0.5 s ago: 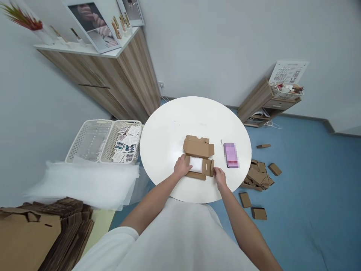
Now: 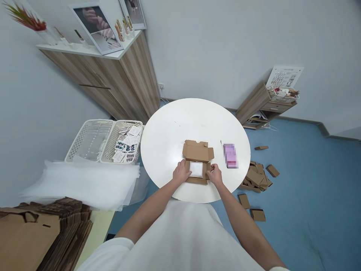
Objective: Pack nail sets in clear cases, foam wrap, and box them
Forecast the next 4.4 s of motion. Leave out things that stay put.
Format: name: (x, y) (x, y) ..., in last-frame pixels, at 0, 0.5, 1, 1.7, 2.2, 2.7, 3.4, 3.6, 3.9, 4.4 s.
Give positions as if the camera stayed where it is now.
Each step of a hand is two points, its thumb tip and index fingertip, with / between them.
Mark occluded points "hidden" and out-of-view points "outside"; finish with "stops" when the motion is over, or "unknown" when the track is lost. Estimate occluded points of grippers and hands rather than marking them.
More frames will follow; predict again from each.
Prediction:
left hand: (191, 172)/(184, 160) (190, 173)/(183, 155) (189, 170)/(182, 151) (187, 162)/(186, 153) (182, 162)/(185, 155) (177, 153)/(185, 155) (184, 156)/(184, 160) (184, 162)/(184, 160) (183, 165)/(183, 163) (183, 171)/(182, 162)
right hand: (209, 172)/(210, 167) (208, 172)/(208, 157) (206, 170)/(209, 154) (206, 165)/(206, 154) (205, 165)/(206, 154) (206, 164)/(206, 155) (210, 163)/(206, 159) (206, 167)/(206, 160) (205, 169)/(206, 162) (201, 179)/(205, 163)

